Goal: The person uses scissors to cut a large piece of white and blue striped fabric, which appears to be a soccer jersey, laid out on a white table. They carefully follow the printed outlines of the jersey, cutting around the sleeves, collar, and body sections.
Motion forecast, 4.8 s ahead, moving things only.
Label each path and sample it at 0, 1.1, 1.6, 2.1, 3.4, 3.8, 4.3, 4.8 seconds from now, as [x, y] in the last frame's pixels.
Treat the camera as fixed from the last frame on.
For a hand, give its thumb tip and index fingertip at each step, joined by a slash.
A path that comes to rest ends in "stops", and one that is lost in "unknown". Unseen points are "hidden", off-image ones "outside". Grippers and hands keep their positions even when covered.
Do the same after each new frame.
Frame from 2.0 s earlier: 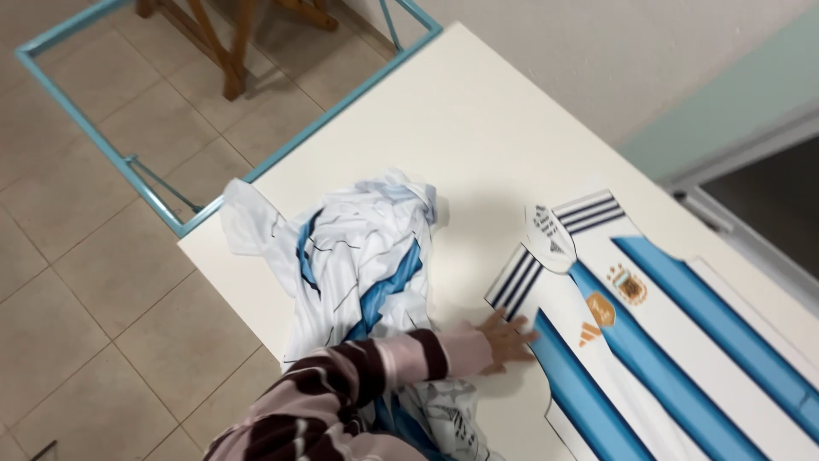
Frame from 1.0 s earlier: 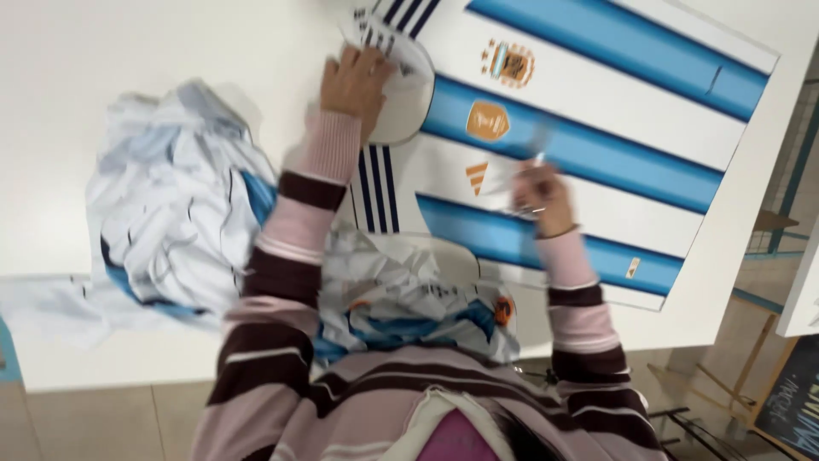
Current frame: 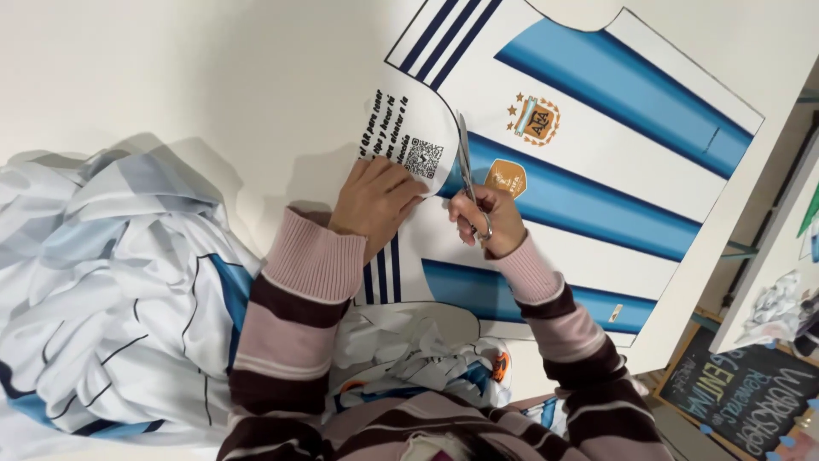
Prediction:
blue and white striped jersey panel: [569, 205] [569, 200] [566, 195] [569, 198] [560, 224] [562, 224] [560, 228] [559, 231]
metal scissors: [468, 177] [479, 177] [480, 153] [489, 150] [503, 139] [515, 133] [503, 126] [505, 126]
white fabric piece with QR code: [409, 141] [412, 145] [416, 147] [419, 144] [434, 153] [441, 152] [449, 152] [451, 150]
left hand: [416, 200]/[422, 189] [415, 194]/[418, 188] [417, 194]/[418, 191] [418, 196]/[419, 190] [418, 210]/[416, 206] [420, 209]/[419, 204] [430, 213]/[430, 208] [431, 214]/[430, 209]
right hand: [457, 198]/[455, 218] [468, 201]/[477, 213] [483, 179]/[485, 201] [487, 185]/[500, 195] [506, 184]/[519, 178] [518, 181]/[533, 167] [505, 170]/[511, 163] [507, 171]/[522, 164]

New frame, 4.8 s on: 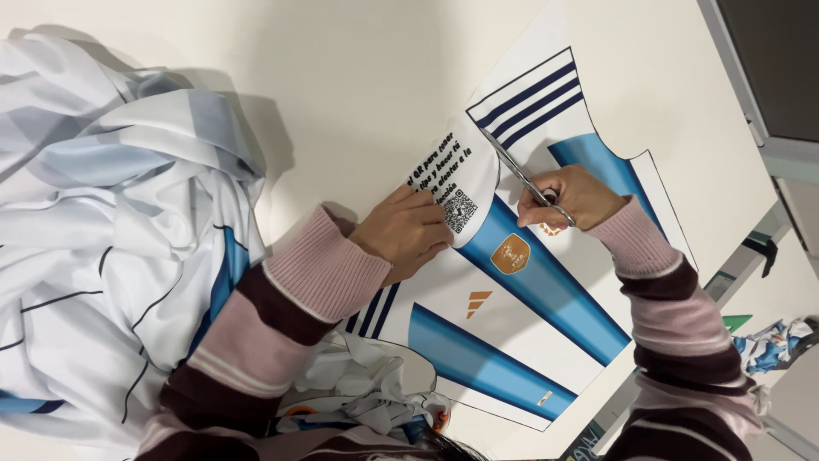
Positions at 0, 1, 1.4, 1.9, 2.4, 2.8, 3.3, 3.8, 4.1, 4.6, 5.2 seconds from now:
blue and white striped jersey panel: [550, 289] [554, 290] [557, 292] [572, 287] [527, 209] [517, 170] [546, 180] [514, 225] [514, 225] [500, 222] [499, 223]
metal scissors: [526, 179] [528, 159] [525, 152] [624, 209] [520, 301] [561, 259] [545, 269] [491, 343] [459, 349] [389, 318] [374, 303]
white fabric piece with QR code: [452, 184] [464, 172] [468, 171] [371, 27] outside outside outside outside outside hidden hidden
left hand: [442, 248]/[442, 243] [450, 246]/[450, 242] [456, 248]/[454, 246] [423, 146]/[428, 136] [460, 188]/[491, 131] [450, 143]/[477, 75] [433, 182]/[447, 142] [353, 226]/[352, 188] [353, 220]/[347, 206] [365, 256]/[351, 261] [361, 267]/[360, 270]
right hand: [518, 223]/[532, 219] [516, 210]/[531, 201] [510, 204]/[527, 198] [571, 230]/[589, 212] [498, 304]/[536, 299] [535, 255]/[576, 260] [532, 267]/[561, 255] [482, 342]/[497, 330] [447, 354]/[461, 345] [383, 341]/[376, 337] [359, 326]/[362, 322]

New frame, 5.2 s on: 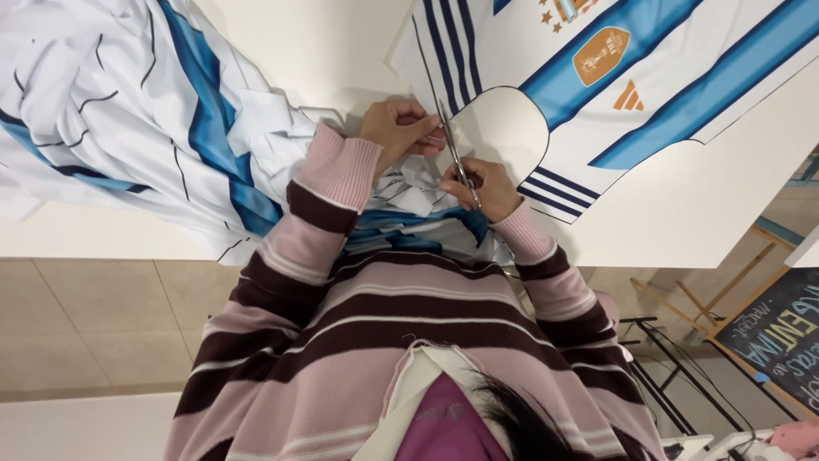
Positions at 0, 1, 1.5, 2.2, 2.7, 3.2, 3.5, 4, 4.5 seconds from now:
blue and white striped jersey panel: [627, 45] [629, 42] [630, 40] [633, 33] [638, 24] [639, 24] stops
metal scissors: [457, 163] [459, 166] [456, 158] [450, 150] [449, 137] [452, 139] [451, 136] [448, 125] [446, 128]
left hand: [435, 119]/[436, 125] [438, 121]/[438, 128] [438, 126]/[439, 130] [420, 84]/[415, 68] [418, 87]/[397, 64] [420, 87]/[407, 60] [420, 88]/[407, 60] [421, 90]/[409, 63] [416, 73]/[412, 73]
right hand: [441, 186]/[447, 186] [442, 192]/[453, 194] [436, 185]/[450, 188] [433, 181]/[443, 185] [428, 162]/[440, 168] [433, 169]/[447, 173] [434, 168]/[447, 175] [429, 154]/[444, 160] [428, 160]/[442, 165]

